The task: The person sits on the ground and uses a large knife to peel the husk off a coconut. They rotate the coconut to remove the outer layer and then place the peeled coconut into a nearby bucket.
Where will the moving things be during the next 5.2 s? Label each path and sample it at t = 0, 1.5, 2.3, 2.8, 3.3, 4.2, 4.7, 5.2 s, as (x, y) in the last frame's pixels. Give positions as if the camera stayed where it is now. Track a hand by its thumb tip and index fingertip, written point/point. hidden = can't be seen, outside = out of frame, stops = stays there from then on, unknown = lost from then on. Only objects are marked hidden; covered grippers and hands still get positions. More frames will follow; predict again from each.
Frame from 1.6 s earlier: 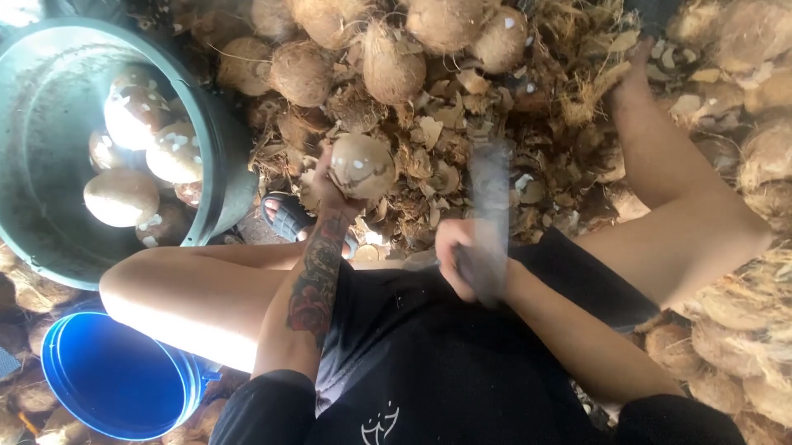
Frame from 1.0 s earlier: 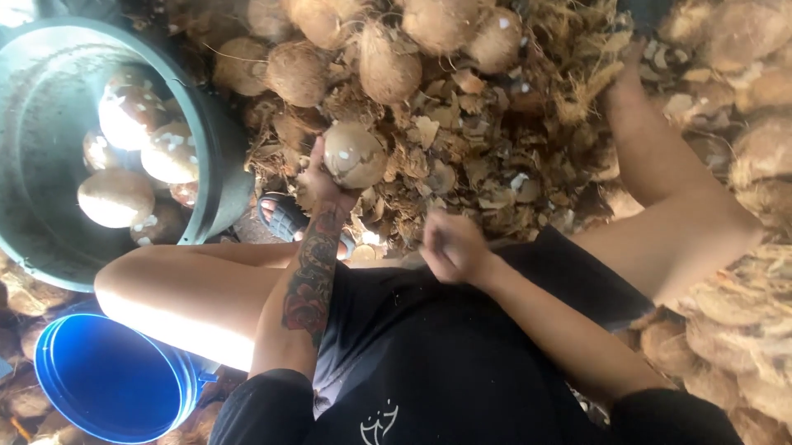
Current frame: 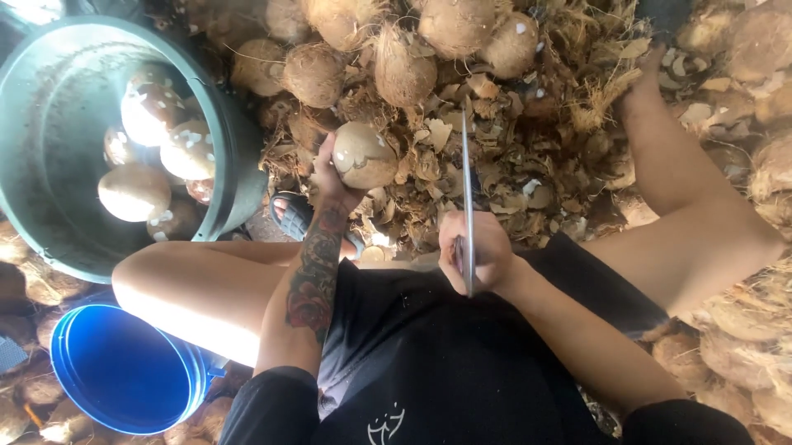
pale partly shelled coconut: (364, 156) (374, 153) (375, 158) (362, 152) (368, 166) (378, 174) (374, 166) (370, 170)
large curved knife: (468, 198) (456, 220) (510, 159) (449, 173) (445, 173) (427, 197) (423, 195) (566, 268)
left hand: (328, 131)/(361, 129) (339, 124)/(375, 125) (333, 133)/(367, 125) (319, 131)/(355, 117) (327, 144)/(366, 128) (360, 148)/(378, 152) (353, 147)/(369, 142) (360, 157)/(363, 143)
right hand: (439, 253)/(440, 256) (451, 236)/(452, 238) (454, 243)/(464, 253) (446, 243)/(447, 252) (453, 249)/(452, 249) (451, 246)/(459, 252) (441, 245)/(454, 248) (452, 250)/(456, 249)

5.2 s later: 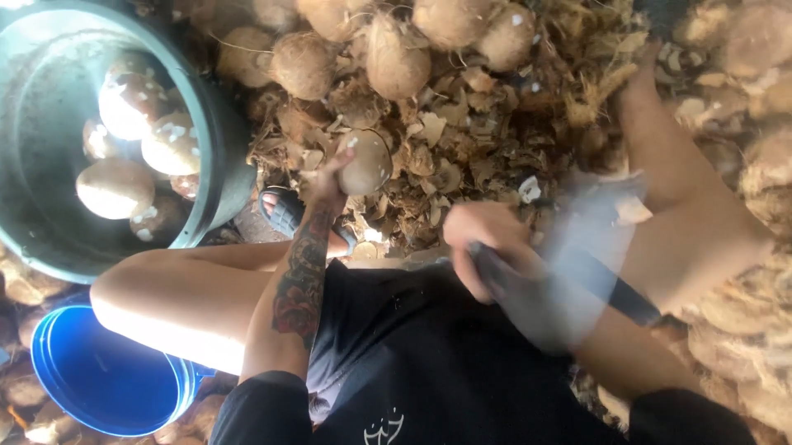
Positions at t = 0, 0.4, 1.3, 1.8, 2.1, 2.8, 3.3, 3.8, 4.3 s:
pale partly shelled coconut: (363, 162) (365, 147) (364, 146) (368, 150) (357, 137) (366, 153) (372, 148) (370, 141) (356, 142)
large curved knife: (563, 266) (440, 164) (431, 200) (453, 206) (477, 156) (504, 165) (480, 150) (444, 161) (452, 166)
left hand: (353, 149)/(356, 134) (363, 131)/(367, 135) (340, 135)/(362, 120) (341, 125)/(364, 127) (319, 114)/(351, 101) (346, 127)/(369, 129) (349, 134)/(362, 121) (346, 135)/(365, 110) (319, 130)/(351, 115)
right hand: (447, 247)/(451, 246) (444, 240)/(448, 247) (432, 240)/(441, 245) (431, 244)/(438, 252) (462, 224)/(466, 240) (439, 232)/(447, 232) (453, 238)/(457, 244) (442, 235)/(449, 239) (449, 227)/(459, 238)

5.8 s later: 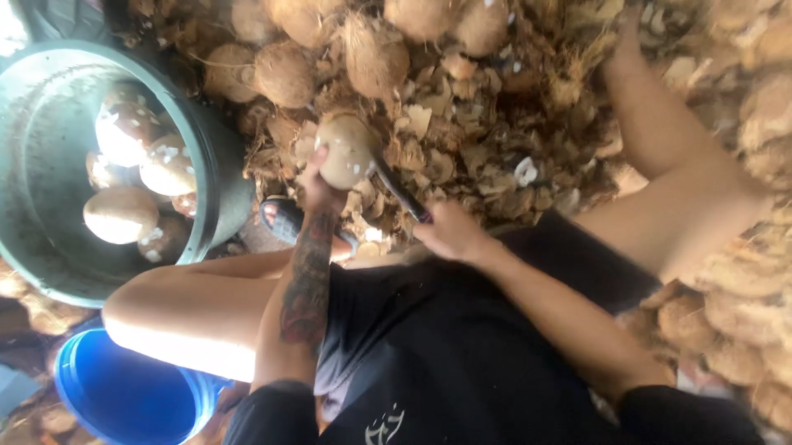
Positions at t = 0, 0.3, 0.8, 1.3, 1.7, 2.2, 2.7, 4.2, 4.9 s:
pale partly shelled coconut: (346, 148) (345, 152) (348, 154) (356, 178) (347, 170) (350, 160) (355, 162) (332, 144) (343, 160)
large curved knife: (394, 185) (440, 149) (418, 153) (420, 177) (416, 199) (420, 200) (545, 228) (416, 111) (510, 181)
left hand: (319, 139)/(338, 128) (302, 139)/(333, 126) (319, 142)/(345, 130) (327, 153)/(354, 145) (321, 143)/(346, 135) (328, 142)/(353, 141) (339, 145)/(322, 146) (277, 138)/(322, 109) (304, 138)/(334, 133)
right hand: (417, 230)/(429, 236) (432, 244)/(436, 241) (440, 232)/(454, 237) (447, 246)/(456, 252) (437, 238)/(448, 247) (416, 248)/(419, 247) (431, 235)/(438, 243) (390, 206)/(393, 211) (436, 194)/(436, 202)

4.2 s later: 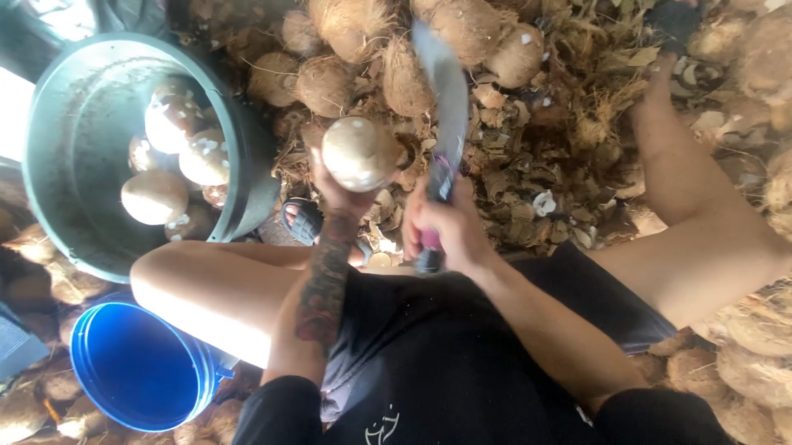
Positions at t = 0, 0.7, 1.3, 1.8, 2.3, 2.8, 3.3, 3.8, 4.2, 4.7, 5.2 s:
pale partly shelled coconut: (360, 153) (367, 169) (372, 174) (367, 169) (365, 160) (373, 159) (375, 169) (385, 162) (369, 155) (358, 148) (370, 159)
large curved knife: (448, 130) (530, 207) (522, 280) (558, 192) (495, 190) (439, 175) (442, 175) (429, 206) (425, 172) (435, 211) (435, 212)
left hand: (310, 141)/(355, 119) (334, 144)/(362, 143) (342, 143)/(368, 147) (330, 144)/(361, 141) (323, 142)/(360, 136) (326, 136)/(369, 121) (333, 139)/(372, 127) (357, 148)/(376, 143) (326, 150)/(357, 133) (324, 136)/(346, 121) (357, 150)/(354, 140)
right hand: (412, 217)/(415, 222) (456, 211)/(455, 219) (441, 253)/(454, 257) (455, 217)/(465, 222) (446, 249)/(456, 262) (437, 248)/(442, 258) (466, 241)/(470, 240) (433, 253)/(440, 257) (413, 234)/(417, 231) (424, 250)/(428, 250) (425, 246)/(428, 250)

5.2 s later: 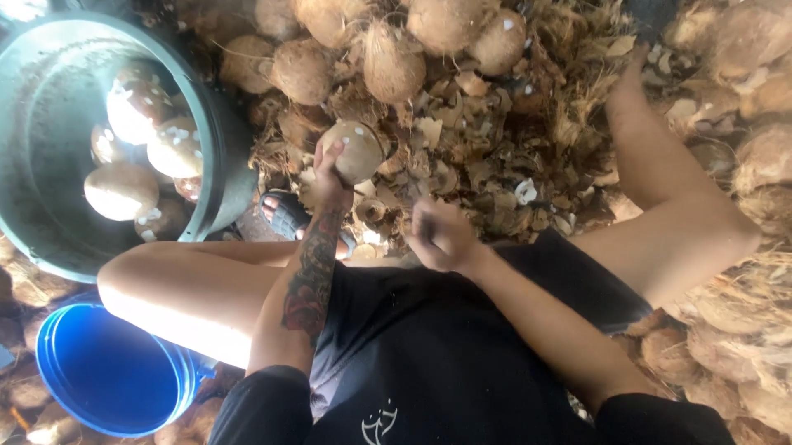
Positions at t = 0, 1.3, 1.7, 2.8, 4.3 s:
pale partly shelled coconut: (353, 151) (366, 163) (354, 150) (357, 147) (366, 160)
large curved knife: (421, 204) (415, 192) (387, 190) (443, 162) (415, 198)
left hand: (339, 142)/(335, 131) (338, 137)/(360, 141) (322, 138)/(349, 134) (302, 126)/(352, 115) (337, 137)/(365, 136)
right hand: (411, 239)/(414, 243) (426, 240)/(433, 235) (416, 254)/(418, 249) (441, 209)/(439, 207) (425, 235)/(434, 230)

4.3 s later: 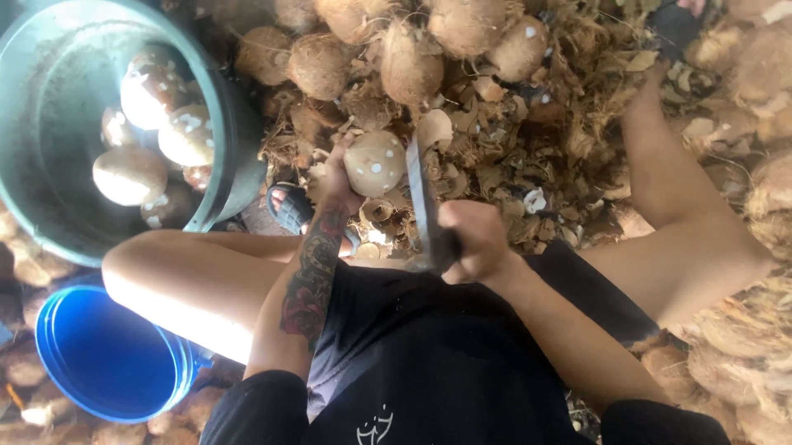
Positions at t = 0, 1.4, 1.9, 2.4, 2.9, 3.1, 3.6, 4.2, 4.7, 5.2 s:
pale partly shelled coconut: (375, 162) (376, 157) (386, 157) (384, 168) (379, 159) (381, 154) (377, 150) (374, 142) (371, 149) (375, 159)
large curved knife: (423, 204) (436, 149) (410, 191) (418, 191) (419, 197) (446, 181) (448, 169) (440, 160) (416, 187) (421, 166)
left hand: (347, 137)/(375, 138) (341, 129)/(372, 126) (364, 128)/(387, 130) (359, 137)/(387, 138) (346, 133)/(376, 131) (340, 132)/(374, 130) (341, 125)/(371, 119) (329, 122)/(363, 112) (340, 129)/(366, 121) (342, 135)/(368, 132)
right hand: (431, 241)/(441, 237) (432, 217)/(439, 214) (432, 229)/(436, 224) (438, 230)/(437, 228) (437, 227)/(435, 221) (437, 219)/(444, 222) (442, 216)/(447, 213) (444, 216)/(447, 219) (441, 239)/(438, 218) (435, 224)/(442, 211)

